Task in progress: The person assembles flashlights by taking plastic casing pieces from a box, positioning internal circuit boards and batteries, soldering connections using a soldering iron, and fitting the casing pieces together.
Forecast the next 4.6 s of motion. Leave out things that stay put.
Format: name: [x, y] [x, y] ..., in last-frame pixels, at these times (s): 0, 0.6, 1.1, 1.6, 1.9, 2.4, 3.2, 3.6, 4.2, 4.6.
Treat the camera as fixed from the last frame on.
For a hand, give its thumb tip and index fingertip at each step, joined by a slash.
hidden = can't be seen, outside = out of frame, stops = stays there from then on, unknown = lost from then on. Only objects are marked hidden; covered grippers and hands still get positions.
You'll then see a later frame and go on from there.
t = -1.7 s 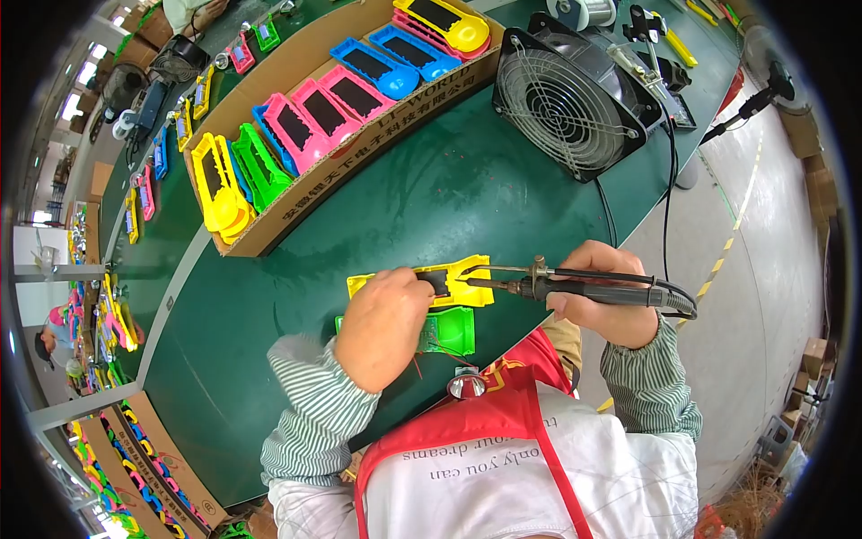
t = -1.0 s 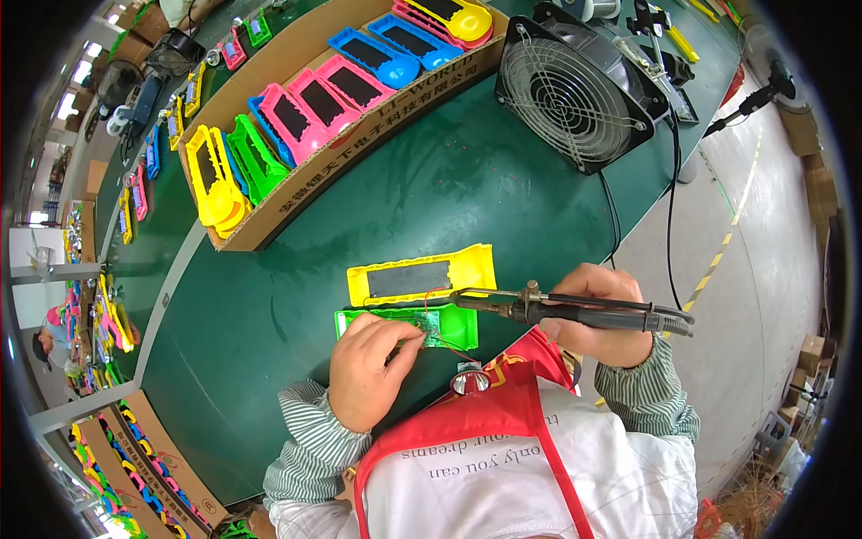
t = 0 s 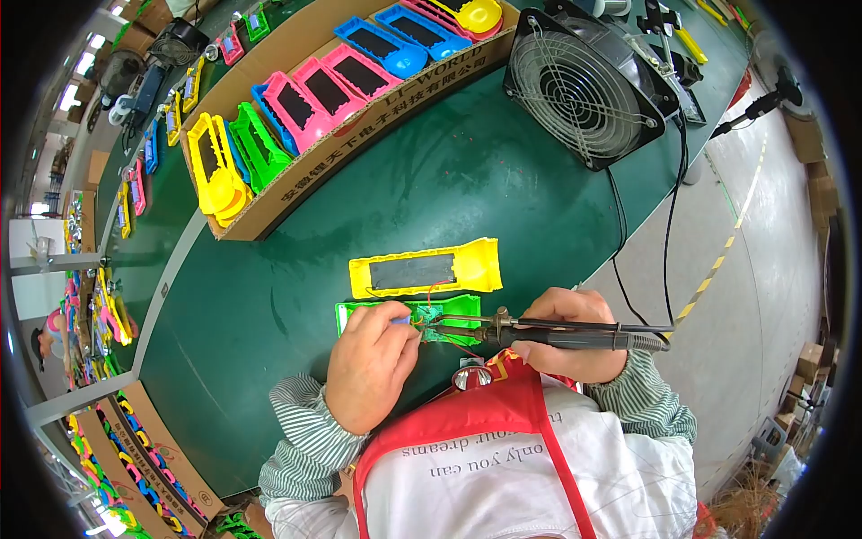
soldering iron: [544, 334] [553, 332] [563, 329] [562, 333] [552, 344] [544, 346] [574, 236] [553, 189] [489, 131] [346, 66]
yellow casing cover with solar panel: [424, 271] [424, 271] [424, 271] [424, 271] [424, 271] [424, 271] [424, 271] [418, 278] [292, 300] [102, 260]
green casing with battery and circuit board: [415, 319] [415, 319] [410, 321] [410, 321] [415, 319] [414, 317] [416, 318] [404, 323] [334, 310] [117, 252]
left hand: [415, 344]/[412, 334] [414, 342]/[413, 333] [363, 369]/[374, 347] [399, 350]/[392, 343] [412, 342]/[407, 335] [412, 344]/[409, 337] [406, 342]/[403, 322] [371, 294]/[370, 268] [268, 359]/[252, 317] [121, 288]/[102, 279]
right hand: [522, 346]/[532, 328] [535, 345]/[546, 327] [547, 340]/[558, 323] [545, 343]/[558, 326] [534, 357]/[542, 338] [523, 358]/[528, 337] [548, 249]/[565, 223] [526, 199]/[543, 178] [459, 143]/[475, 114] [319, 89]/[321, 16]

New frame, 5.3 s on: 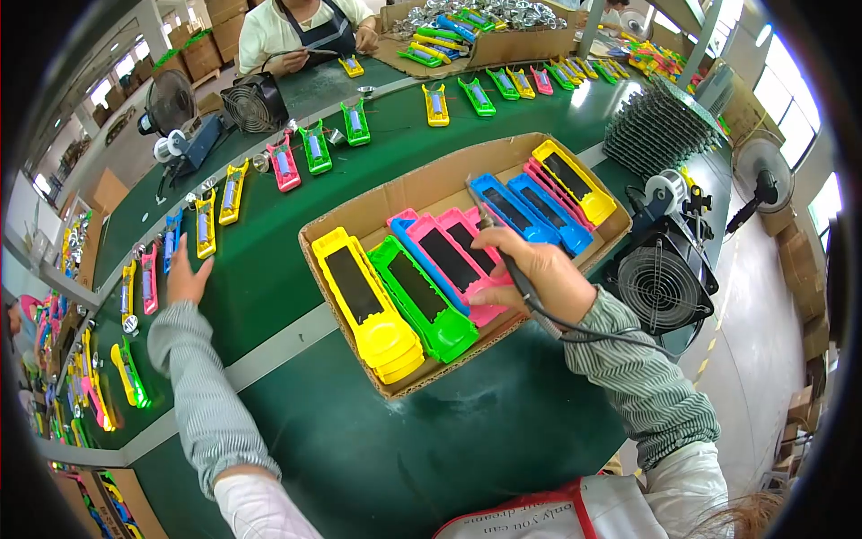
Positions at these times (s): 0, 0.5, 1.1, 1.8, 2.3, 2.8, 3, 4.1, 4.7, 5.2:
soldering iron: [519, 276] [559, 258] [640, 368] [649, 399] [662, 407] [629, 416] [620, 420] [612, 422] [618, 424] [611, 425]
yellow casing with battery and circuit board: [205, 225] [187, 249] [525, 475] [535, 474] [555, 472] stops
pink casing cover with solar panel: [454, 264] [489, 254] [561, 382] [572, 424] [544, 421] [540, 438] stops
left hand: [204, 262]/[182, 236] [187, 286]/[170, 266] [475, 506]/[490, 481] [604, 461]/[611, 445] [537, 433]/[534, 429] [525, 451]/[518, 449] [524, 454]/[517, 451] stops
right hand: [484, 297]/[484, 246] [553, 267]/[541, 237] [636, 393]/[632, 378] [637, 417]/[640, 399] [647, 417]/[657, 395] [619, 430]/[618, 417] [610, 435]/[609, 422] [602, 436]/[603, 423] [610, 437]/[609, 424] [600, 439]/[602, 427]

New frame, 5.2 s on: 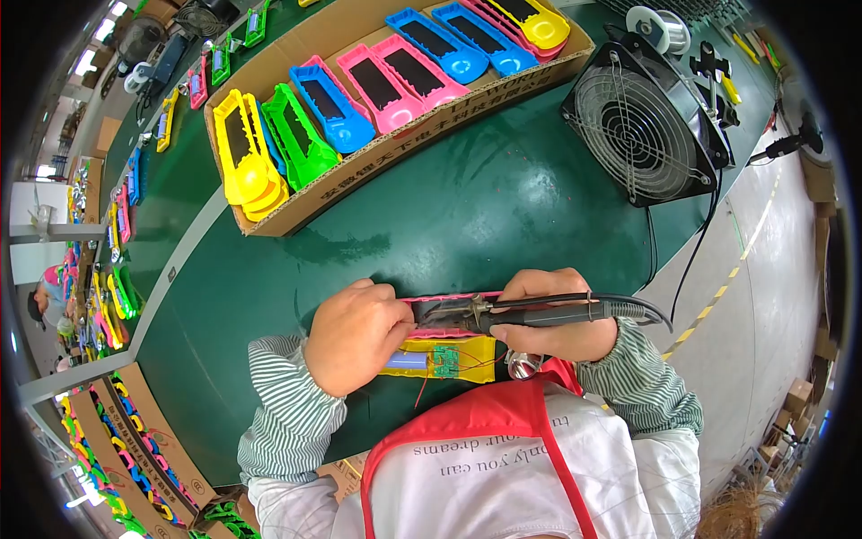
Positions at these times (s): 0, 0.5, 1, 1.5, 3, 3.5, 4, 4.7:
soldering iron: [523, 317] [523, 319] [521, 318] [526, 318] [603, 310] [613, 301] [604, 294] [627, 305]
pink casing cover with solar panel: [444, 314] [445, 314] [444, 314] [445, 314] [474, 310] [483, 305] stops
left hand: [406, 326]/[403, 326] [407, 322]/[401, 325] [407, 321]/[404, 322] [410, 320]/[404, 321] [477, 356]/[480, 345] [486, 322]/[482, 317] stops
right hand: [500, 333]/[509, 316] [501, 334]/[509, 319] [497, 334]/[506, 317] [507, 333]/[516, 315] [589, 320]/[597, 305] [601, 319]/[606, 299] [590, 313]/[591, 297] [614, 316]/[618, 301]

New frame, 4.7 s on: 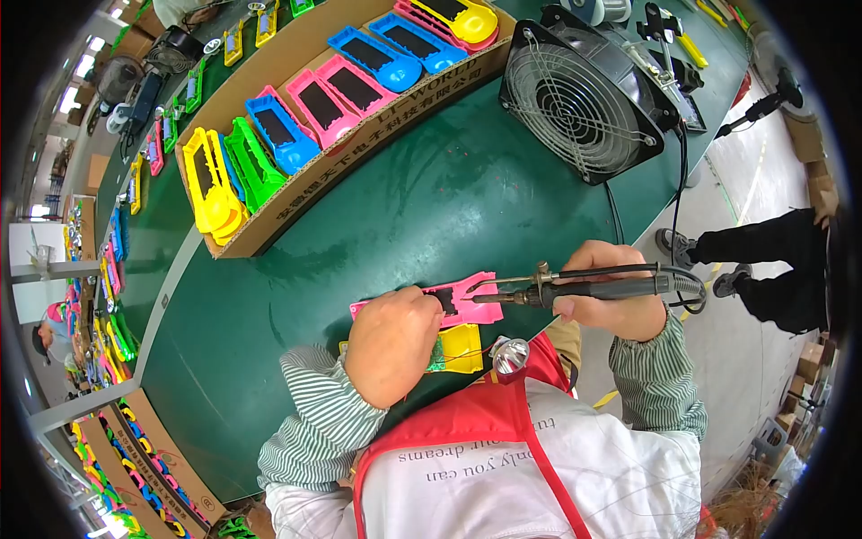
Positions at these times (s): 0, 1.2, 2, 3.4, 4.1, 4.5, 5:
soldering iron: [576, 291] [563, 333] [553, 374] [543, 368] [563, 354] [561, 355] [558, 363]
yellow casing with battery and circuit board: [443, 350] [418, 353] [421, 353] hidden [417, 347] stops
pink casing cover with solar panel: [436, 302] [418, 290] stops
left hand: [437, 317]/[432, 315] [415, 382]/[415, 374] [418, 374]/[416, 369] unknown
right hand: [562, 304]/[567, 288] [545, 346]/[556, 325] [533, 383]/[544, 361] [527, 378]/[535, 357] [546, 366]/[554, 344] [541, 368]/[553, 349] [545, 376]/[557, 356]

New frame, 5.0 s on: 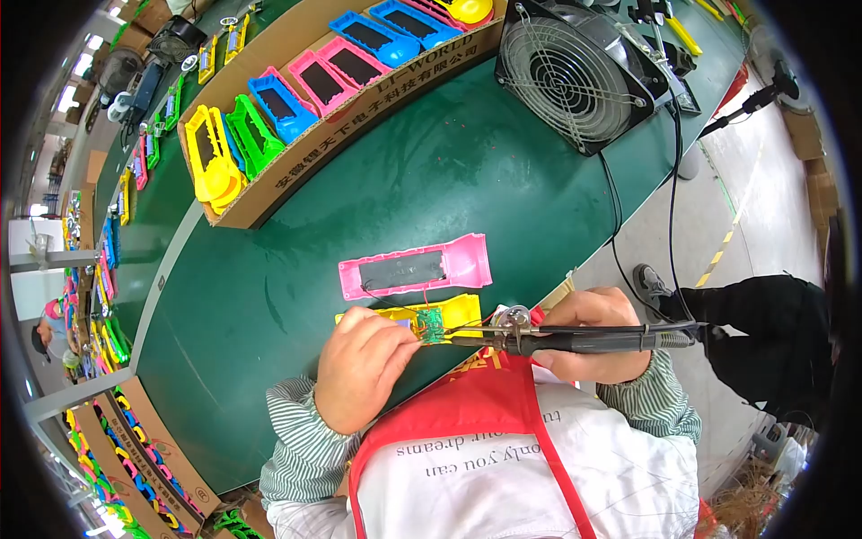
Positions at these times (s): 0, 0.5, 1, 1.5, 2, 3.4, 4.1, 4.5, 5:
soldering iron: [555, 341] [546, 344] [551, 345] [573, 278] [576, 243] [340, 51] [326, 73] [311, 79] [353, 72]
yellow casing with battery and circuit board: [415, 322] [419, 322] [418, 323] [127, 276] stops
pink casing cover with solar panel: [414, 268] [414, 268] [414, 268] [414, 268] [418, 308] [118, 265] [119, 278] stops
green casing with battery and circuit board: [152, 146] [152, 146] [152, 146] [152, 146] [152, 146] [152, 146] [100, 182] [78, 236] [392, 310]
pink casing cover with solar panel: [322, 85] [322, 85] [322, 85] [322, 85] [322, 85] [322, 85] [316, 84] [306, 84] [289, 89]
left hand: [415, 347]/[410, 337] [421, 344]/[415, 337] [421, 342]/[418, 335] [406, 325]/[397, 304] [375, 323]/[374, 304] [132, 236]/[114, 233] [147, 194]/[138, 190] [148, 279]/[129, 262] [349, 341]/[364, 324]
right hand: [541, 355]/[553, 334] [524, 353]/[535, 334] [530, 354]/[547, 335] [547, 291]/[562, 271] [552, 249]/[567, 231] [312, 70]/[309, 35] [339, 86]/[308, 62] [322, 101]/[287, 75] [368, 103]/[307, 63]

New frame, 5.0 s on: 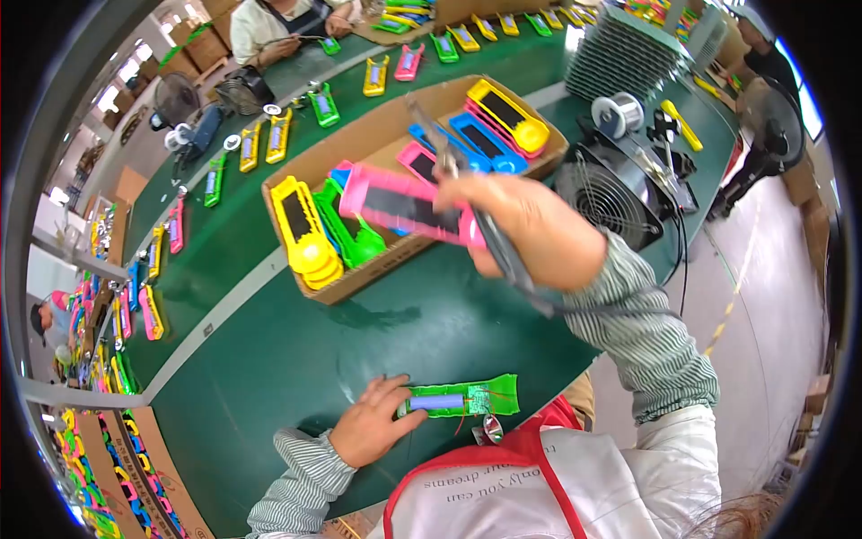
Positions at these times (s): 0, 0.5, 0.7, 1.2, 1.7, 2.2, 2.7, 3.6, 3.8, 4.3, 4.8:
soldering iron: [478, 216] [539, 323] [563, 326] [590, 342] [550, 339] [531, 334] [527, 333] [569, 327] [578, 325] [596, 315] [586, 316]
pink casing cover with solar panel: [411, 209] [492, 351] [500, 350] [491, 348] [475, 350] [467, 349] [468, 347] [481, 342] [487, 339] [496, 330] [495, 329]
left hand: [409, 423]/[427, 410] [525, 412]/[534, 393] [515, 430]/[523, 420] [456, 356]/[455, 350] [436, 358]/[430, 359] [436, 356]/[429, 356] [437, 355]/[430, 354] [441, 356]/[436, 350] [484, 382]/[484, 370] [503, 346]/[496, 344] [498, 345]/[495, 343]
right hand: [481, 240]/[448, 201] [543, 357]/[527, 336] [564, 354]/[548, 331] [571, 351]/[583, 322] [532, 351]/[536, 340] [512, 348]/[517, 338] [508, 346]/[514, 336] [557, 338]/[561, 328] [566, 335]/[569, 327] [587, 324]/[591, 316] [578, 326]/[580, 317]

